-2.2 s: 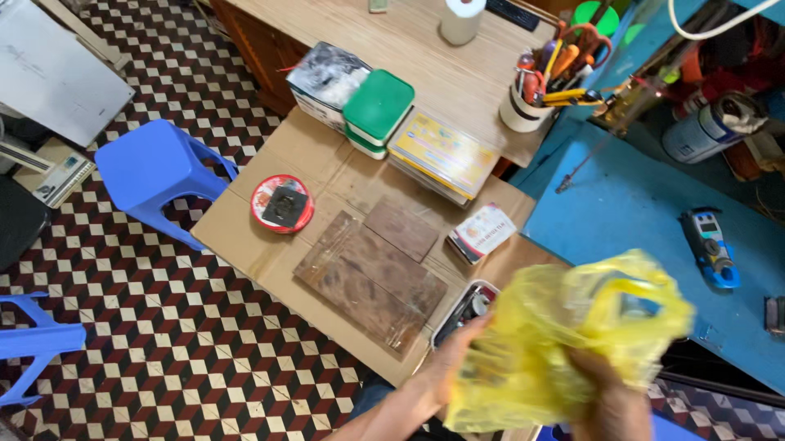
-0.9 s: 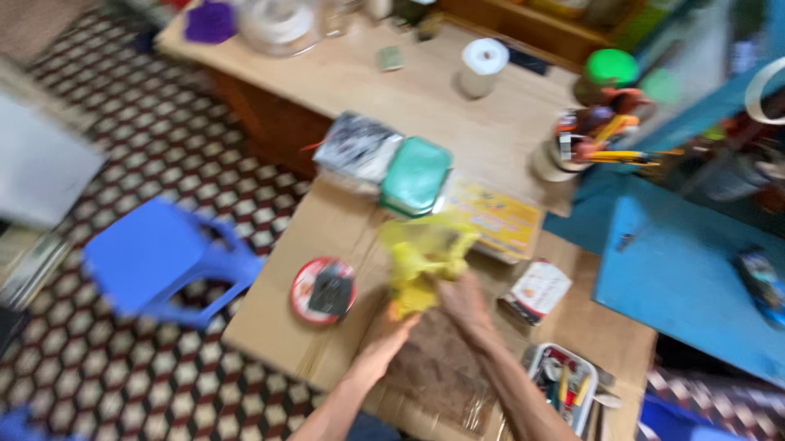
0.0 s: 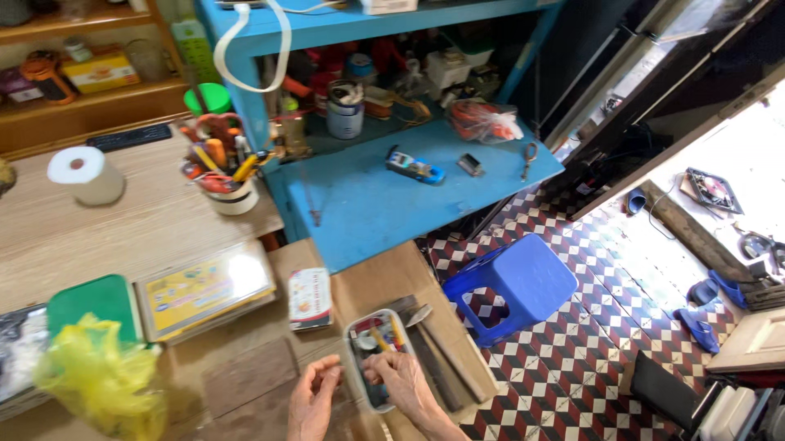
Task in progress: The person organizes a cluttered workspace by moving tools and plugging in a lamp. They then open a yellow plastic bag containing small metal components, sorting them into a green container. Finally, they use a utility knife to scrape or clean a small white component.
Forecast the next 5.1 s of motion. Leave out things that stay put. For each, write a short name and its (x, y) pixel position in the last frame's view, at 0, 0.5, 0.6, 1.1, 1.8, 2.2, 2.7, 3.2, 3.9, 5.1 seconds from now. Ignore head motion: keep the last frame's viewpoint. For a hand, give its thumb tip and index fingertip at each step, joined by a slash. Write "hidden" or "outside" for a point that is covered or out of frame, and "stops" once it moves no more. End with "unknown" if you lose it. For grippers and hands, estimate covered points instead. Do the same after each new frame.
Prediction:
clear plastic bag of orange items: (483, 121) (483, 121) (483, 121) (483, 121) (486, 149) (496, 145) (486, 137) stops
blue clamp meter: (415, 168) (415, 168) (415, 168) (415, 168) (415, 168) (415, 168) (415, 168) (415, 168) (415, 168) (368, 193)
left hand: (332, 369)/(335, 366) (438, 340)/(436, 337) (450, 320)/(444, 309) (447, 258)/(451, 268) (461, 221)/(452, 224) (478, 199)/(470, 202) (445, 187)/(439, 189) (408, 165)/(402, 169) (408, 156)/(394, 163) (396, 175)/(365, 173)
right hand: (370, 363)/(368, 367) (473, 327)/(467, 340) (487, 315)/(479, 327) (534, 210)/(535, 200) (518, 137)/(510, 129) (524, 141)/(514, 128) (443, 86)/(441, 76) (370, 31)/(374, 17) (372, 37)/(375, 24) (447, 159)/(444, 158)

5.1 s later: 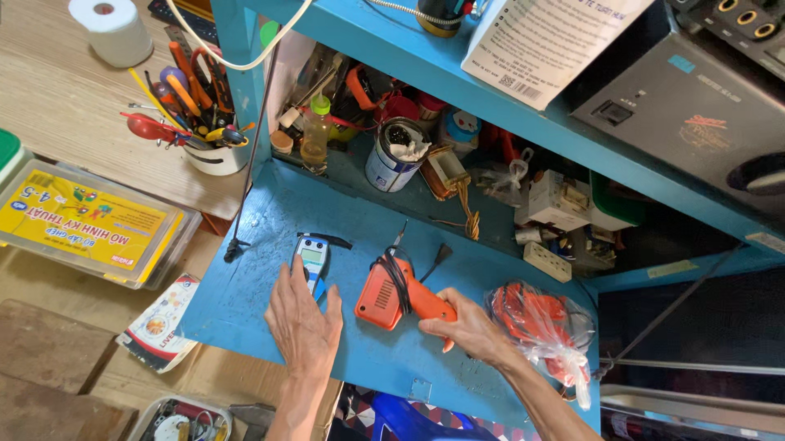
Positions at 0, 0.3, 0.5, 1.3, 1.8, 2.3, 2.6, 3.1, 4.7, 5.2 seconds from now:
blue clamp meter: (310, 267) (302, 271) (302, 281) (304, 282) (304, 278) (297, 272) (300, 271) (304, 267) (314, 272) (314, 272)
left hand: (335, 289)/(294, 258) (332, 294)/(291, 264) (325, 298)/(284, 270) (326, 300)/(282, 275) (326, 298)/(283, 273) (320, 290)/(276, 270) (322, 292)/(281, 268) (325, 292)/(288, 267) (398, 314)/(400, 294) unknown
right hand: (423, 324)/(432, 312) (492, 188)/(486, 179) (503, 126)/(502, 122) (503, 129)/(505, 128) (501, 124)/(505, 127) (520, 112)/(525, 117) (506, 136)/(513, 140) (504, 139)/(506, 142) (483, 304)/(491, 280) outside

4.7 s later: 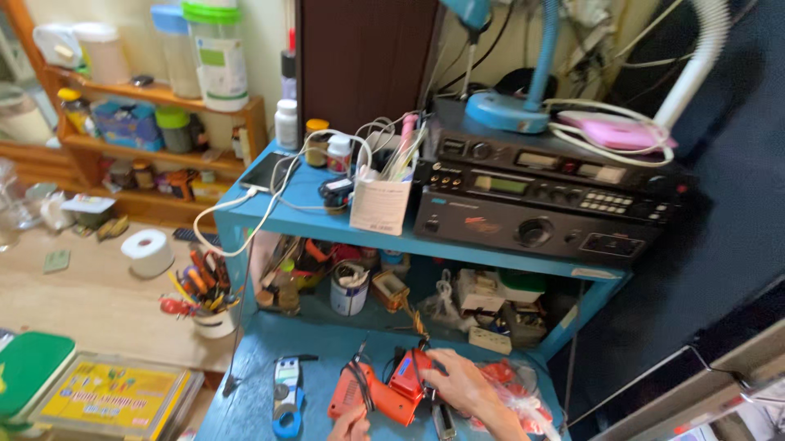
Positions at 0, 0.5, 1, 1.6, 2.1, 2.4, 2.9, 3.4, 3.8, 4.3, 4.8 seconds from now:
blue gooseneck desk lamp: (521, 74) (521, 74) (573, 3) (200, 271) (94, 376) (113, 393) (122, 399) (130, 412) (179, 382) hidden hidden
right hand: (426, 368)/(431, 348) (543, 43)/(586, 20) outside/(561, 12) (258, 315)/(274, 302) (293, 342)/(292, 316) (292, 415)/(288, 402) outside/(265, 432) (274, 440)/(276, 424) (304, 432)/(306, 422) (501, 207)/(498, 197) (523, 96)/(510, 75)

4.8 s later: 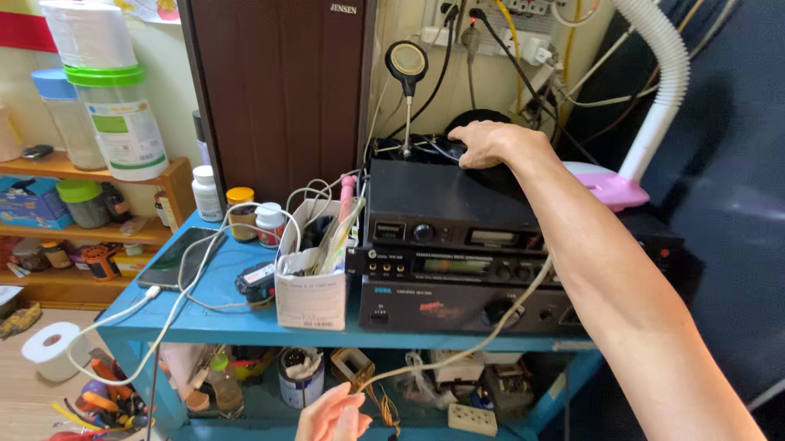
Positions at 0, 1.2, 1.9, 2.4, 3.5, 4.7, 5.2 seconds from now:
black power strip: hidden (504, 34) (381, 318) (239, 314) outside outside outside
white lamp cord with plug: (509, 316) (509, 316) (509, 316) (509, 316) hidden (435, 405) (493, 435)
left hand: (347, 411)/(337, 394) (353, 330)/(366, 306) (291, 309)/(393, 286) (195, 312)/(251, 276) (67, 440)/(99, 429) (186, 440)/outside outside
right hand: (466, 161)/(448, 134) (557, 62)/(568, 17) (406, 432)/(386, 428) outside/(315, 428) (259, 355)/(266, 347) (477, 411)/(477, 412) (514, 419)/(517, 425)

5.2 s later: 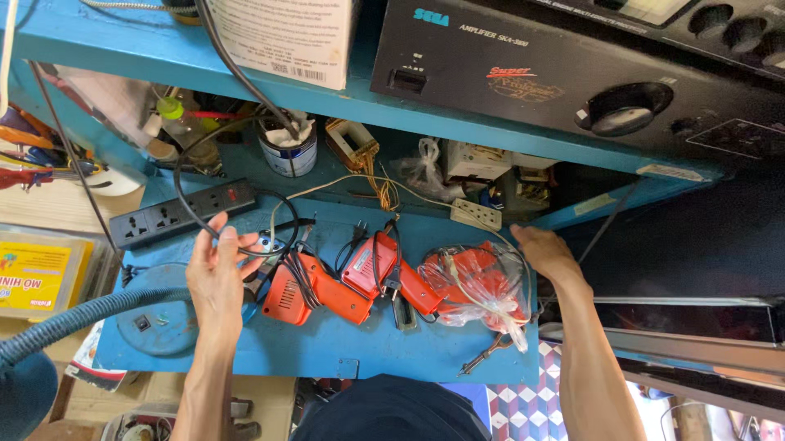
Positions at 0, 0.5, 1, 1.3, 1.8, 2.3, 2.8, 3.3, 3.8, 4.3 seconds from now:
blue gooseneck desk lamp: (74, 328) (74, 328) (74, 328) (74, 328) (74, 328) (74, 328) (74, 328) (36, 320) (58, 297) (88, 298)
white lamp cord with plug: (491, 239) (484, 274) (464, 229) (266, 177) (212, 188) (215, 183) (204, 185) (208, 174) stops
left hand: (229, 235)/(228, 221) (236, 242)/(245, 236) (239, 249)/(232, 239) (235, 252)/(228, 243) (222, 268)/(216, 259) (224, 265)/(219, 258) (217, 298)/(208, 283) (146, 343)/(73, 340) (207, 314)/(142, 274) (203, 345)/(134, 296)
right hand: (523, 232)/(522, 238) (487, 279)/(485, 275) (451, 228)/(458, 221) (269, 189)/(270, 171) (190, 192)/(202, 188) (194, 187)/(210, 192) (190, 195)/(193, 185) (295, 325)/(298, 295) (388, 405)/(393, 381) (502, 366)/(519, 342)

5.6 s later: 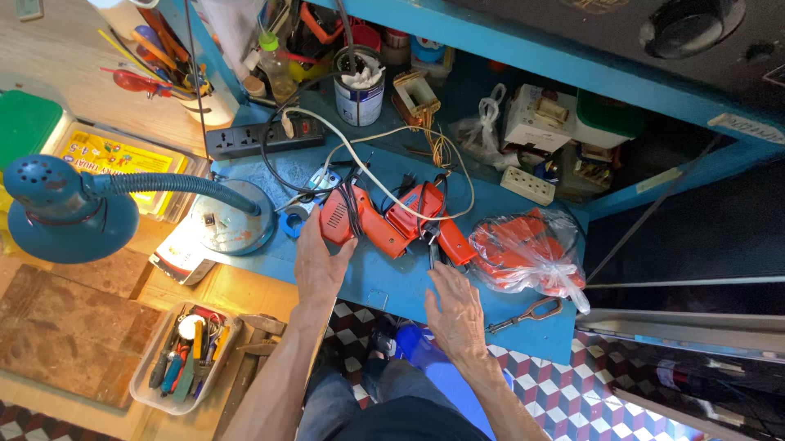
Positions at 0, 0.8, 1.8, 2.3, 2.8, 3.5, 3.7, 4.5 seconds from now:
left hand: (354, 243)/(313, 207) (270, 393)/(242, 360) outside outside outside outside outside outside
right hand: (429, 294)/(433, 272) (247, 405)/(247, 385) outside (128, 383)/(147, 374) outside outside outside outside

